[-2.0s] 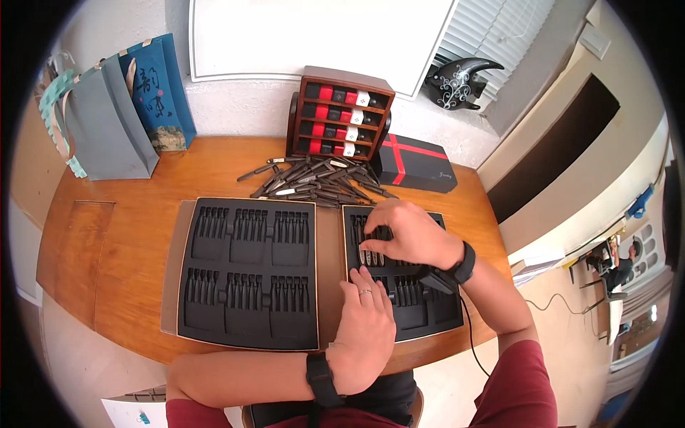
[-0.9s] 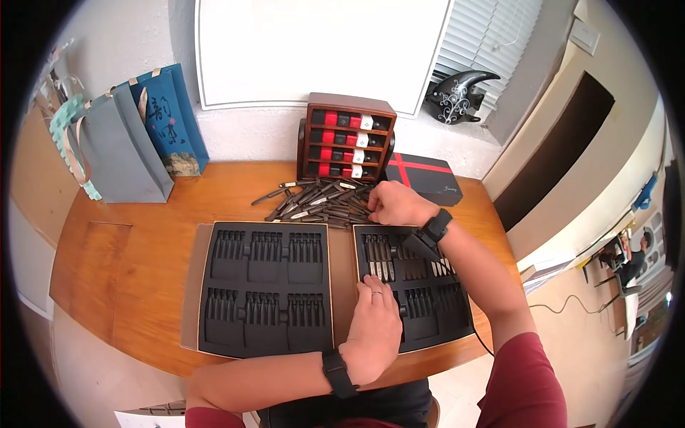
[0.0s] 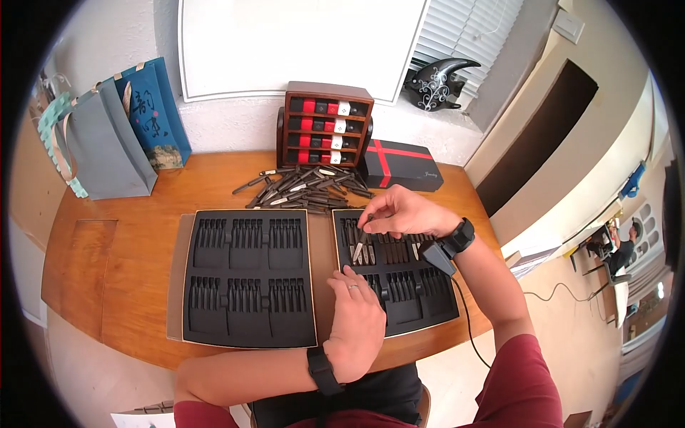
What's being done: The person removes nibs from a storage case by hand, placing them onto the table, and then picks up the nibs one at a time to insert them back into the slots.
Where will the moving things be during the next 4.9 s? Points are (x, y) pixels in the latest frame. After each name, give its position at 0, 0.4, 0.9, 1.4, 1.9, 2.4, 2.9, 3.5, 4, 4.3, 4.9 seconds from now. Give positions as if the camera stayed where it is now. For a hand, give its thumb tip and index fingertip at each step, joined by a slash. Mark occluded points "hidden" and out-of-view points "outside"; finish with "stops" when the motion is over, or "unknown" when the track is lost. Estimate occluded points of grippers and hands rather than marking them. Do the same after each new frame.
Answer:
dark pen nib with silver tip: (360, 245) (351, 245) stops
dark brown pen nib: hidden hidden hidden hidden hidden hidden (340, 190) (370, 275) (368, 285) (364, 290) (354, 301)
left hand: (367, 311)/(352, 278) (372, 307)/(355, 271) (373, 307)/(356, 270) (372, 308)/(356, 271) (375, 307)/(358, 266) (377, 311)/(362, 272) (373, 310)/(362, 275) (366, 311)/(341, 300) (340, 280)/(329, 268) (337, 277)/(324, 271) (351, 288)/(319, 285)
right hand: (366, 230)/(362, 230) (348, 229)/(343, 223) (347, 235)/(346, 219) (347, 235)/(353, 214) (345, 232)/(353, 214) (335, 208)/(341, 201) (353, 200)/(352, 197) (391, 290)/(386, 278) (385, 297)/(385, 288) (377, 302)/(380, 296) (360, 331)/(364, 317)

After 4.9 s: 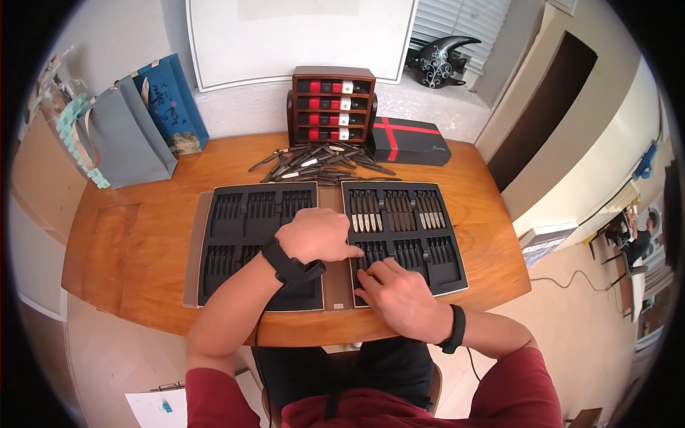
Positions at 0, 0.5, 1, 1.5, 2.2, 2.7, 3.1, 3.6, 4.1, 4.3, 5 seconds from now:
dark brown pen nib: (378, 169) (378, 169) (378, 169) (371, 165) (379, 160) (370, 255) (365, 264) (367, 270) (368, 278) stops
dark brown pen nib: hidden hidden hidden hidden hidden hidden hidden hidden hidden (345, 146) (383, 224)
left hand: (357, 253)/(327, 250) (356, 263)/(329, 252) (358, 266)/(327, 248) (360, 286)/(329, 246) (361, 290)/(328, 252) (352, 252)/(323, 247) (363, 256)/(334, 244) (365, 261)/(333, 245) stops
right hand: (364, 294)/(369, 279) (366, 314)/(366, 289) (387, 253)/(383, 243) (381, 171)/(378, 166) (390, 170)/(395, 166) (384, 265)/(380, 253) (373, 295)/(369, 270) (378, 313)/(371, 286) (376, 172)/(372, 165) (356, 161)/(350, 152) (394, 231)/(389, 221)

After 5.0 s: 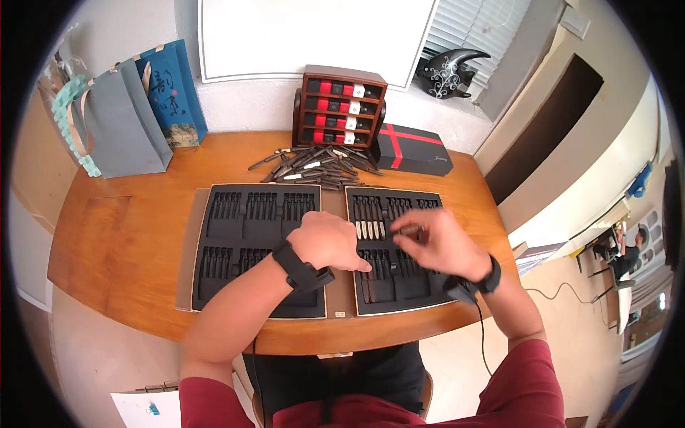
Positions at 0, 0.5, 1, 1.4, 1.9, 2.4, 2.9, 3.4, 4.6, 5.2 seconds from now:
dark brown pen nib: (392, 233) (376, 265) (376, 274) (378, 281) stops
dark brown pen nib: hidden hidden hidden hidden hidden hidden (368, 169) (413, 218) (391, 267) (384, 279)
left hand: (369, 273)/(333, 255) (371, 256)/(340, 249) (374, 260)/(337, 250) (376, 263)/(337, 249) (376, 271)/(338, 248) (377, 265)/(337, 250) (378, 279)/(338, 252) (377, 273)/(335, 254) (378, 288)/(336, 254) (381, 272)/(335, 252)
right hand: (402, 240)/(397, 230) (389, 285)/(378, 265) (393, 300)/(380, 277) (385, 317)/(383, 287) (391, 317)/(385, 289) (381, 176)/(377, 168) (378, 174)/(378, 170) (419, 224)/(419, 215) (410, 285)/(403, 272) (393, 313)/(388, 291)

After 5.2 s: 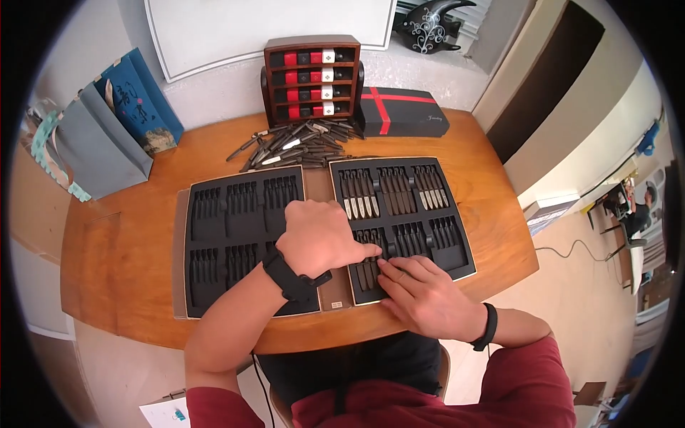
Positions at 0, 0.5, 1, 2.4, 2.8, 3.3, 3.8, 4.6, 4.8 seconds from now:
dark brown pen nib: (380, 263) (376, 268) (365, 270) (376, 254) (375, 258) (374, 262) (380, 263) stops
dark brown pen nib: hidden hidden hidden hidden hidden hidden hidden (359, 144) (386, 173)
right hand: (393, 301)/(385, 277) (397, 292)/(391, 272) (394, 262)/(390, 255) (399, 273)/(396, 257) (382, 286)/(382, 270) (387, 309)/(386, 279) (372, 154)/(367, 147) (377, 137)/(377, 135) (404, 161)/(402, 159)

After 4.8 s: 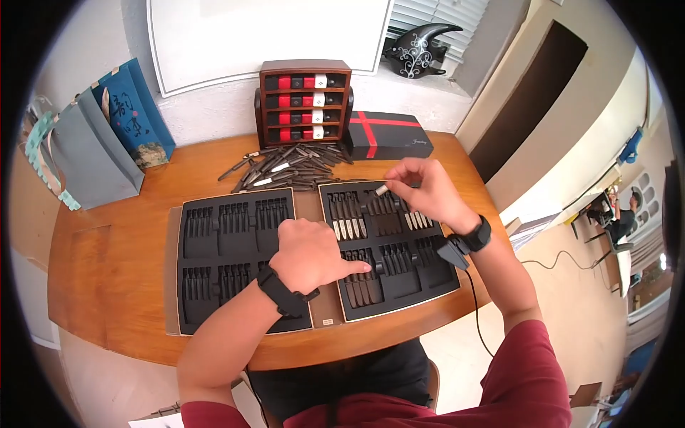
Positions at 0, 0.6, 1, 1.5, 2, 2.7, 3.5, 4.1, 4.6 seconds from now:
dark brown pen nib: (374, 196) (382, 272) (377, 275) (377, 275) (379, 284) (376, 272) stops
dark pen nib with silver tip: hidden hidden hidden hidden hidden hidden (338, 160) (407, 255) (413, 258)
left hand: (368, 272)/(316, 255) (362, 261)/(313, 252) (363, 264)/(329, 247) (369, 262)/(319, 252) (372, 276)/(319, 251) (375, 291)/(317, 257) (376, 294)/(317, 258) (371, 290)/(321, 261) (360, 272)/(339, 241)
right hand: (391, 185)/(389, 183) (408, 293)/(396, 276) (393, 309)/(384, 291) (385, 314)/(383, 294) (384, 272)/(376, 255) (353, 171)/(354, 172) (350, 167)/(357, 165) (414, 256)/(412, 251) (417, 269)/(421, 258)

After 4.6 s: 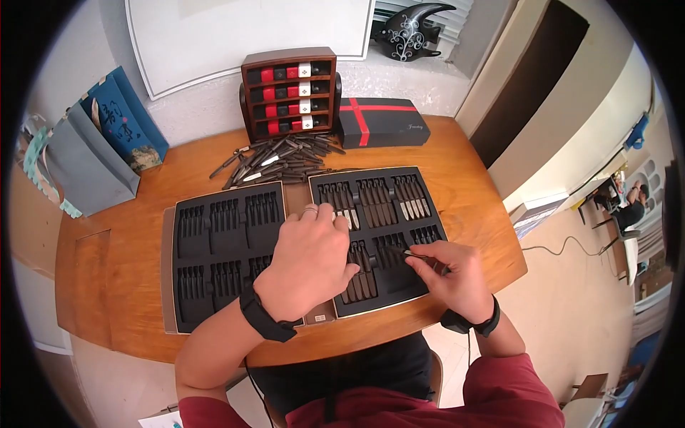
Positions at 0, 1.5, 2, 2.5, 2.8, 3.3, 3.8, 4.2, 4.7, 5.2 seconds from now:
dark pen nib with silver tip: (405, 253) (384, 276) stops
dark pen nib with silver tip: hidden hidden hidden (340, 160) (380, 219) (409, 255) (399, 259) (391, 265) stops
left hand: (350, 267)/(327, 235) (363, 306)/(380, 263) (366, 302)/(382, 268) (365, 303)/(381, 268) (355, 315)/(376, 265) (356, 311)/(370, 262) (358, 314)/(381, 253) (363, 315)/(383, 260) (362, 312)/(378, 260) (353, 327)/(364, 277)
right hand: (411, 263)/(414, 252) (396, 256)/(397, 248) (330, 155)/(333, 149) (360, 165)/(358, 160) (400, 234)/(401, 228) (420, 265)/(424, 260) (407, 275)/(413, 269) (391, 291)/(397, 274) (392, 311)/(395, 282) (398, 290)/(395, 271)

